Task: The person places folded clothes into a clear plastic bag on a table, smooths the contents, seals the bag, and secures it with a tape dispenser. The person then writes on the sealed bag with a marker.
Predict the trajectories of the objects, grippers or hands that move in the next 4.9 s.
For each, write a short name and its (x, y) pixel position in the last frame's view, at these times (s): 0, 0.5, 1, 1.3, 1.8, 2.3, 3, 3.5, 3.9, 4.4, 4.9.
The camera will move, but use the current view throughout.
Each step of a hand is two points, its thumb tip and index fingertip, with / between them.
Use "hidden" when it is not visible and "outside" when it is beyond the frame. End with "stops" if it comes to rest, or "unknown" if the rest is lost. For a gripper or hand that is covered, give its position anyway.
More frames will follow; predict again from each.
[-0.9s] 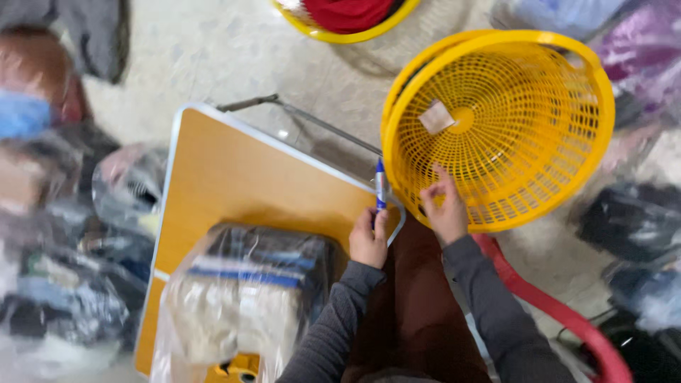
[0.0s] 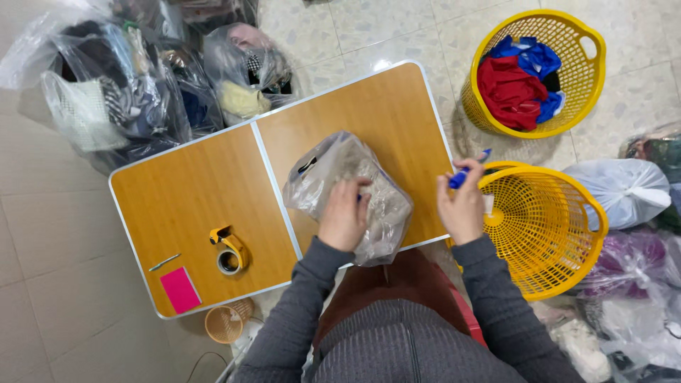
blue marker: (468, 170) (401, 202) (414, 207) (418, 207) (428, 186) (413, 209) (380, 164) (385, 177) (354, 140) (327, 165) (344, 184)
clear plastic bag of folded clothes: (349, 197) (344, 202) (354, 199) (354, 202) (354, 199) (351, 199) (347, 218) (347, 220) (345, 222) (335, 220) (336, 209)
left hand: (367, 197)/(368, 182) (339, 197)/(327, 174) (351, 194)/(349, 174) (381, 194)/(386, 169) (373, 189)/(372, 156) (340, 205)/(335, 176) (334, 219)/(318, 193) (327, 228)/(317, 212) (339, 214)/(334, 190) (330, 215)/(315, 195) (323, 209)/(318, 194)
right hand: (442, 178)/(460, 165) (375, 224)/(396, 197) (383, 224)/(409, 204) (389, 220)/(412, 202) (397, 204)/(423, 185) (379, 227)/(407, 211) (358, 181)/(376, 160) (359, 197)/(376, 177) (321, 176)/(341, 151) (334, 165)/(334, 151) (328, 177)/(338, 178)

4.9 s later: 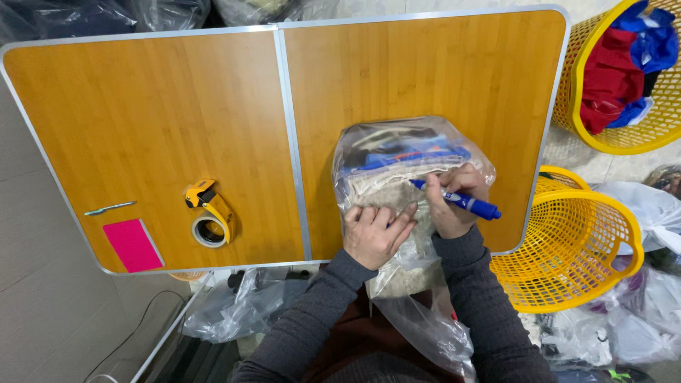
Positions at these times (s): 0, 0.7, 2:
blue marker: (458, 199) (440, 200) (456, 201)
clear plastic bag of folded clothes: (408, 207) (411, 197) (411, 193)
right hand: (429, 176)/(450, 187) (415, 182)/(431, 190) (439, 176)/(449, 188)

